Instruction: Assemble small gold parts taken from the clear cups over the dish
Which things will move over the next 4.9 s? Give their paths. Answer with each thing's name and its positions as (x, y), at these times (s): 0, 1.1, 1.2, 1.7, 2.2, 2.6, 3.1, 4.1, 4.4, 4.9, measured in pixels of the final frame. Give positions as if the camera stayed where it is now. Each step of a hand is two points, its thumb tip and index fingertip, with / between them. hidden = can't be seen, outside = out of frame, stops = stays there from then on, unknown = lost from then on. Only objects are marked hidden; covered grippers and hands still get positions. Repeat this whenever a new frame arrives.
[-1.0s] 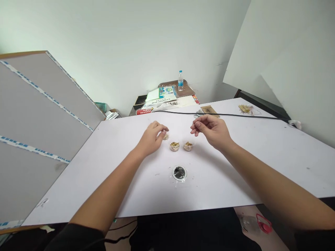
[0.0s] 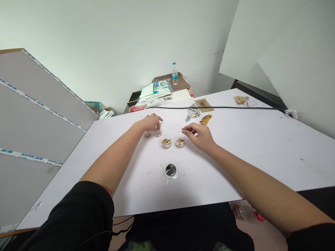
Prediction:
small gold pin: (183, 130) (172, 146) (172, 147) (171, 146) (170, 151) stops
left hand: (155, 130)/(157, 132) (167, 149)/(169, 150) (167, 149)/(170, 150) (168, 147)/(169, 146) (167, 147)/(167, 151) (167, 147)/(167, 155) stops
right hand: (182, 130)/(183, 132) (174, 145)/(174, 148) (174, 146)/(175, 149) (174, 148)/(174, 150) (172, 151)/(174, 154) (172, 152)/(173, 156) (173, 151)/(174, 157) (173, 151)/(173, 157) (173, 152)/(174, 157) (173, 153)/(175, 159)

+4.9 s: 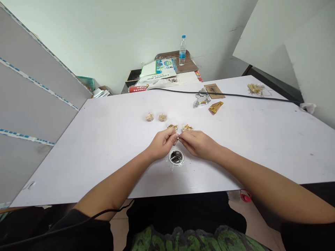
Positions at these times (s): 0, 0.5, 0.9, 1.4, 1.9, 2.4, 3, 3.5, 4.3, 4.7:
left hand: (179, 134)/(173, 142) (180, 135)/(172, 143) (178, 133)/(173, 141) (176, 135)/(175, 135) (179, 131)/(174, 139) (180, 133)/(176, 142) (179, 133)/(176, 142) (178, 133)/(175, 142) (179, 135)/(174, 144) (178, 132)/(174, 140)
right hand: (182, 140)/(185, 146) (180, 140)/(184, 145) (180, 139)/(182, 142) (182, 135)/(180, 137) (181, 138)/(184, 142) (181, 140)/(184, 145) (181, 140)/(183, 146) (181, 139)/(186, 146) (180, 139)/(187, 147) (180, 139)/(181, 143)

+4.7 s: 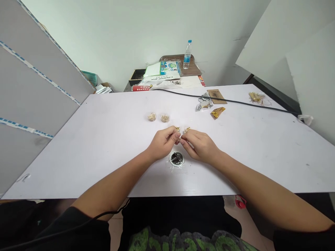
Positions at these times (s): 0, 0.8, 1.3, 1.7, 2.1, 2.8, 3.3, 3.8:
left hand: (181, 134)/(177, 141) (177, 140)/(178, 142) (175, 140)/(176, 142) (176, 140)/(173, 144) (175, 142)/(169, 146) (176, 141)/(173, 147) (175, 141)/(173, 147) (175, 140)/(176, 146)

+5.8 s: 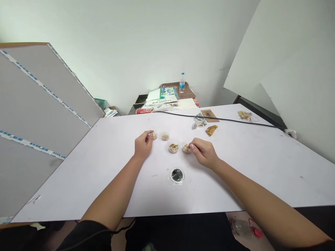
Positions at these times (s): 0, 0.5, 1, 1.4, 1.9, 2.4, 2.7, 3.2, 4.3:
small gold connector piece: hidden hidden hidden hidden (186, 139) (194, 139) (195, 138) (198, 137) (195, 138)
left hand: (152, 135)/(154, 133) (173, 141)/(175, 143) (173, 147)/(176, 147) (173, 144)/(175, 148) (186, 139)/(186, 140) (196, 144)/(194, 141) (197, 139)/(194, 140) (188, 146)/(191, 147) (184, 139)/(179, 142)
right hand: (192, 146)/(191, 152) (189, 142)/(188, 143) (183, 155)/(186, 150) (184, 154)/(187, 150) (188, 145)/(191, 139) (194, 140)/(192, 141) (195, 139)/(194, 141) (199, 133)/(199, 136) (197, 135)/(197, 137)

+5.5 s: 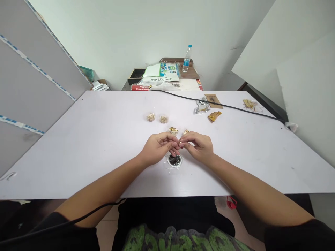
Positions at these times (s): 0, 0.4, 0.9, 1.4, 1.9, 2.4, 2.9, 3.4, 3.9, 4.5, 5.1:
small gold connector piece: (180, 142) (178, 144) (179, 146) stops
left hand: (181, 143)/(178, 143) (179, 142)/(176, 149) (180, 142)/(176, 153) stops
right hand: (180, 143)/(181, 144) (180, 145)/(181, 147) (180, 147)/(182, 150) (179, 148)/(183, 153) (178, 149)/(181, 154) (178, 149)/(181, 154) (178, 150)/(182, 155) (178, 150)/(183, 155) stops

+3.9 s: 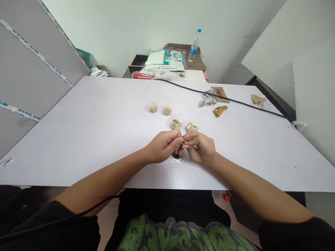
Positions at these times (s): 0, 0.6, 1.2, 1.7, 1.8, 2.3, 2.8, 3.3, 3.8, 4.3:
left hand: (185, 139)/(178, 147) (185, 139)/(178, 148) (185, 138)/(178, 147) (184, 137)/(180, 146) (183, 136)/(179, 145) (181, 134)/(177, 143) stops
right hand: (183, 144)/(189, 149) (183, 144)/(189, 150) (183, 143)/(190, 150) (184, 143)/(188, 147) (183, 143)/(186, 144) (184, 139)/(182, 139) (184, 139)/(183, 141) stops

